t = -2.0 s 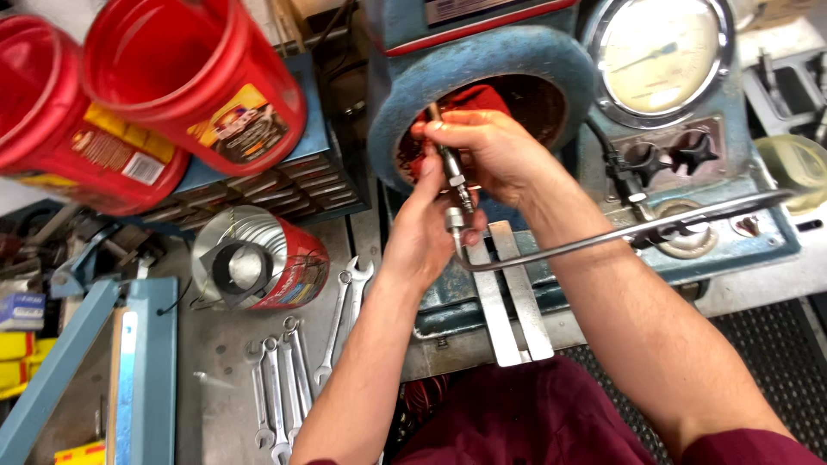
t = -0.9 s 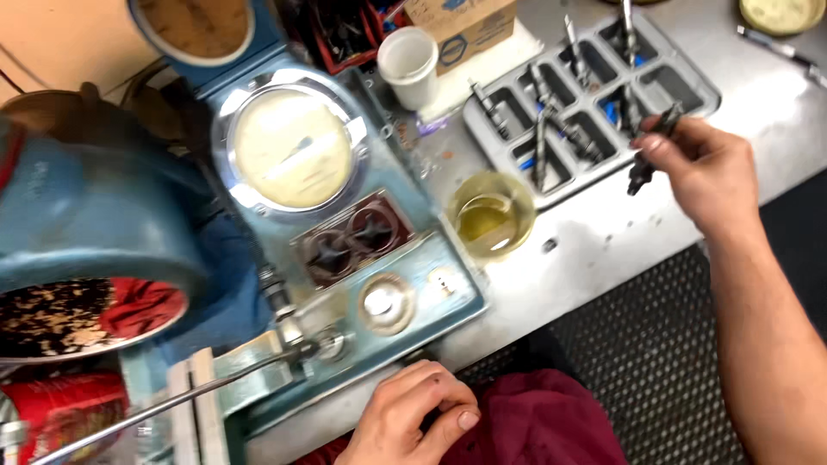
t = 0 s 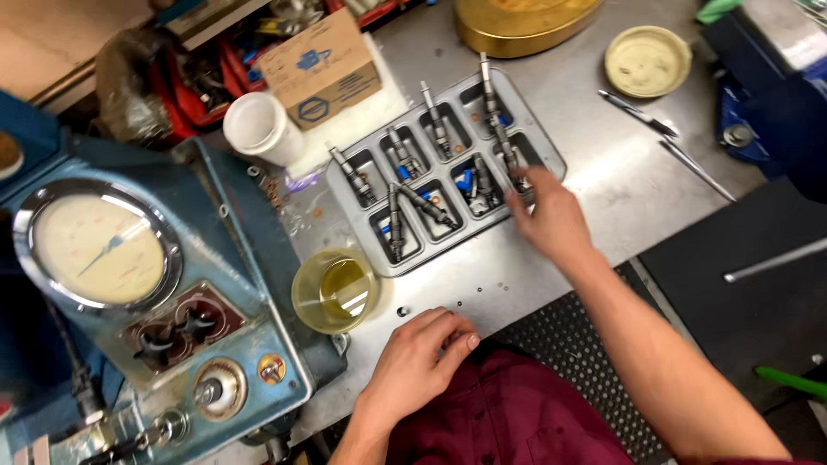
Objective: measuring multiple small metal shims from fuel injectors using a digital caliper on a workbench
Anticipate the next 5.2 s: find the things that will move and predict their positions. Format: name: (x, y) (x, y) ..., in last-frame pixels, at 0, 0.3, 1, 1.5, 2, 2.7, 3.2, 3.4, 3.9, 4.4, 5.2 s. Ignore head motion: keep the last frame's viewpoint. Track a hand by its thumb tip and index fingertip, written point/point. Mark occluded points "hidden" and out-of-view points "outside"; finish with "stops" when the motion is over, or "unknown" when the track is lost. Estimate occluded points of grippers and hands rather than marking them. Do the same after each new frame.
green microfiber cloth: (718, 9) (718, 9) (718, 9) (718, 9) (718, 9) (718, 9) (718, 9) (738, 14) (776, 34) outside (703, 155)
left hand: (474, 340)/(470, 341) (502, 350)/(497, 351) (682, 239)/(675, 238) (696, 223)/(685, 228) (710, 215)/(700, 217) (649, 229)/(642, 231) (634, 228)/(630, 228) (639, 228)/(636, 228) (668, 213)/(660, 216) (702, 135)/(680, 109) (671, 168)/(716, 155)
right hand: (512, 200)/(514, 179) (556, 315)/(550, 309) outside (745, 39)/(727, 28) (740, 27)/(749, 23) outside outside outside unknown

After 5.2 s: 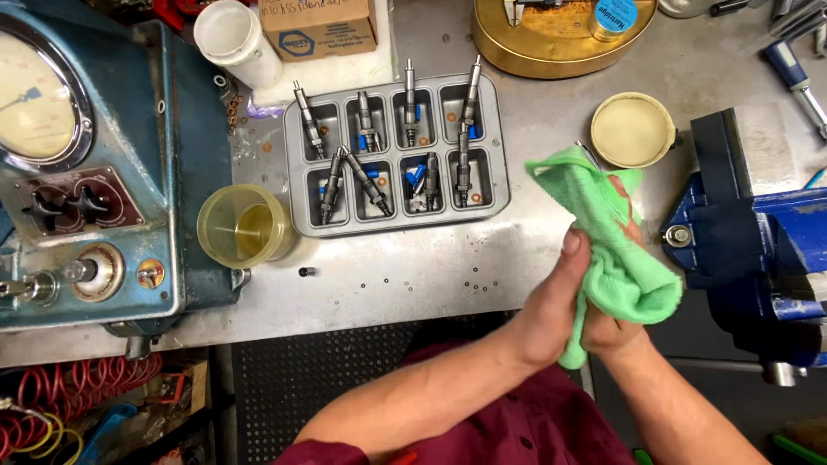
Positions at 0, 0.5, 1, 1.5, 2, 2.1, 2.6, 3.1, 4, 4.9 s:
green microfiber cloth: (610, 245) (571, 260) (516, 261) (572, 358) (548, 279) (582, 245) (570, 243) (563, 220) stops
round cream plastic lid: (632, 130) (632, 130) (632, 130) (632, 130) (632, 130) (632, 130) (632, 130) (579, 92) (228, 228) (219, 236)
left hand: (566, 246)/(612, 250) (539, 217)/(559, 197) (499, 244)/(523, 192) (599, 324)/(592, 286) (550, 266)/(558, 227) (554, 278)/(566, 233) (533, 264)/(547, 262) (457, 257)/(466, 250) (230, 272)/(211, 268) (224, 266)/(203, 261)
right hand: (589, 233)/(607, 205) (564, 284)/(557, 257) (505, 335)/(477, 271) (557, 348)/(547, 336) (556, 252)/(576, 190) (582, 211)/(595, 170) (590, 203)/(596, 182) (589, 145)/(593, 128) (230, 225)/(231, 190) (208, 254)/(181, 220)

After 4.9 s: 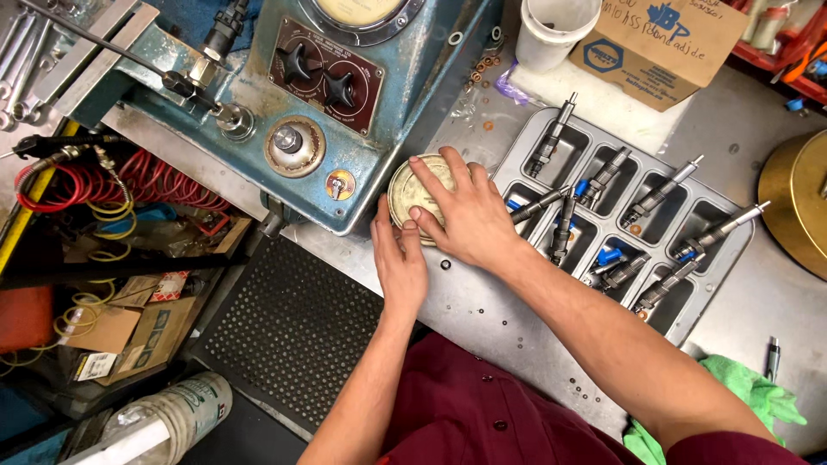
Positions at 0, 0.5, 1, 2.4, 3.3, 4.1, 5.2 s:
green microfiber cloth: (743, 394) (743, 394) (743, 394) outside outside outside (797, 340)
left hand: (409, 224)/(388, 201) (411, 228)/(393, 195) (440, 273)/(401, 235) outside outside outside (596, 394)/(603, 385)
right hand: (414, 213)/(413, 165) (415, 214)/(412, 168) (658, 334)/(679, 315) outside outside outside outside

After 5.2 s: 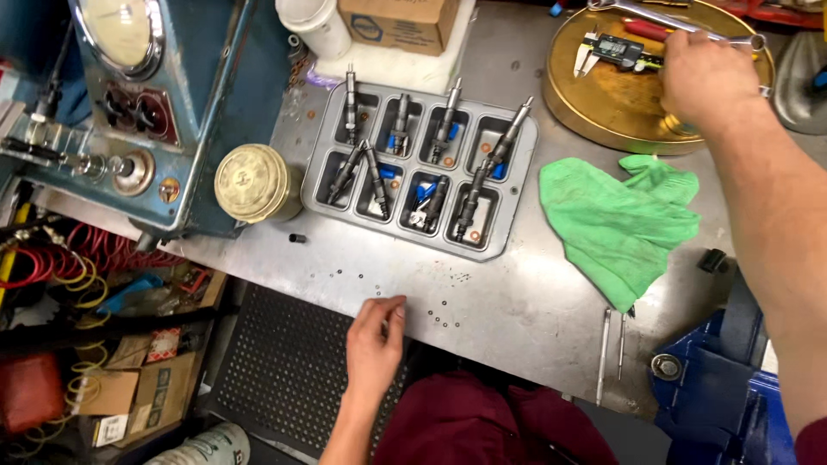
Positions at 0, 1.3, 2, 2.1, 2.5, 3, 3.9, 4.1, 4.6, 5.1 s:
digital caliper: (653, 62) (410, 294) (359, 302) (351, 302) (349, 313) (384, 300) (370, 277) (360, 278) (356, 282) (351, 291)
small metal shim: hidden (331, 297) (337, 310) (332, 315) (322, 332) (352, 304) (304, 293) hidden hidden hidden
small metal shim: hidden hidden hidden hidden hidden hidden hidden hidden (292, 274) (319, 280)
left hand: (401, 315)/(407, 305) (332, 311)/(339, 301) (332, 300)/(335, 303) (326, 300)/(329, 305) (324, 310)/(323, 319) (346, 291)/(353, 298) (315, 298)/(318, 295) (280, 282)/(283, 276) (297, 283)/(293, 279) (315, 283)/(317, 280)
right hand: (676, 73)/(684, 58) (409, 300)/(422, 284) (370, 315)/(371, 293) (364, 314)/(361, 290) (365, 325)/(362, 303) (386, 301)/(396, 286) (370, 289)/(374, 268) (364, 286)/(370, 268) (361, 291)/(368, 273) (355, 300)/(361, 282)

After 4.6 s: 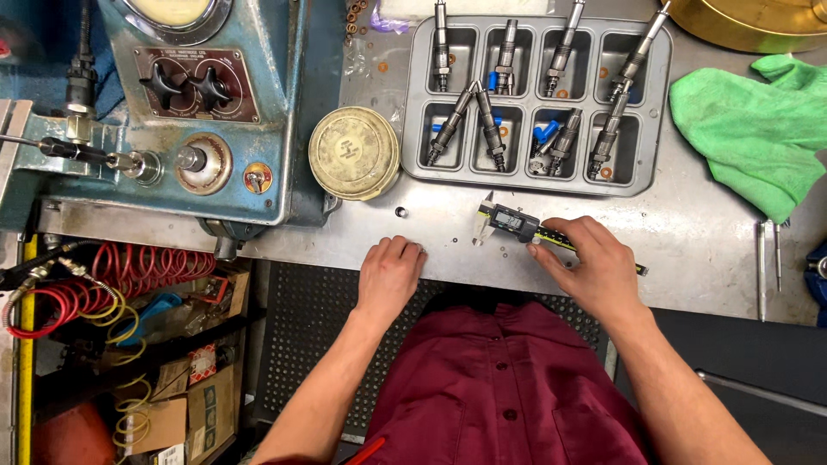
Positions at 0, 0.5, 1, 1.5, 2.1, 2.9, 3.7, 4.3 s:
digital caliper: (543, 234) (535, 245) (543, 255) (537, 246) (545, 233) (541, 255) (540, 249) (570, 231)
small metal shim: (416, 247) (443, 249) (472, 287) (470, 261) (419, 227) hidden hidden hidden
small metal shim: hidden hidden hidden hidden hidden (465, 267) (472, 263) (443, 227)
left hand: (423, 256)/(419, 252) (440, 253)/(440, 249) (469, 265)/(472, 266) (471, 255)/(468, 259) (423, 248)/(425, 239) (461, 254)/(463, 254) (468, 254)/(468, 257) (446, 243)/(448, 236)
right hand: (532, 245)/(542, 223) (525, 256)/(532, 236) (535, 270)/(542, 247) (526, 260)/(538, 238) (534, 247)/(546, 226) (531, 271)/(537, 247) (527, 262)/(541, 242) (553, 242)/(566, 218)

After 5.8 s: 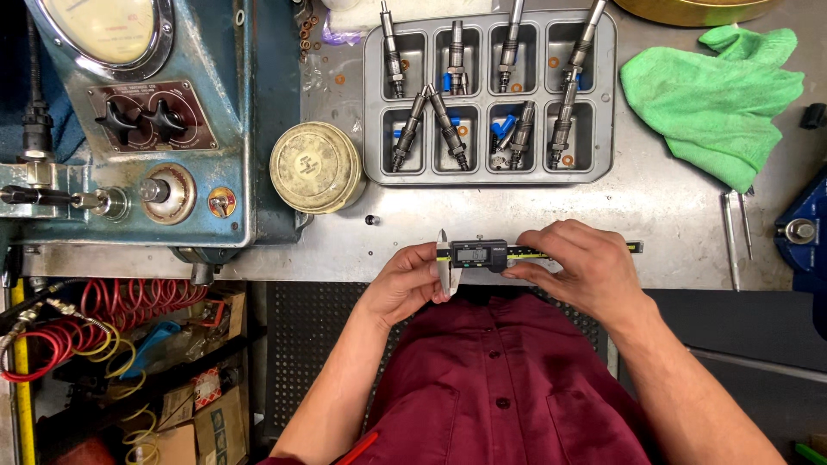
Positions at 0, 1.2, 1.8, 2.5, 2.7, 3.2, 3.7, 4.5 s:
digital caliper: (517, 253) (545, 219) (545, 216) (549, 218) (548, 218) (553, 227) (544, 228) (568, 235)
small metal shim: (446, 296) (427, 230) (426, 238) (429, 240) (429, 240) (429, 240) (429, 240) hidden
left hand: (441, 267)/(449, 265) (428, 245)/(431, 243) (425, 245)/(423, 239) (394, 249)/(395, 244) (404, 249)/(405, 244) (361, 272)/(362, 267) (377, 274)/(376, 253) (469, 245)/(473, 245)
right hand: (507, 268)/(515, 244) (530, 230)/(542, 206) (527, 227)/(545, 201) (530, 229)/(547, 204) (530, 230)/(546, 206) (535, 234)/(550, 213) (525, 237)/(540, 216) (553, 246)/(566, 223)

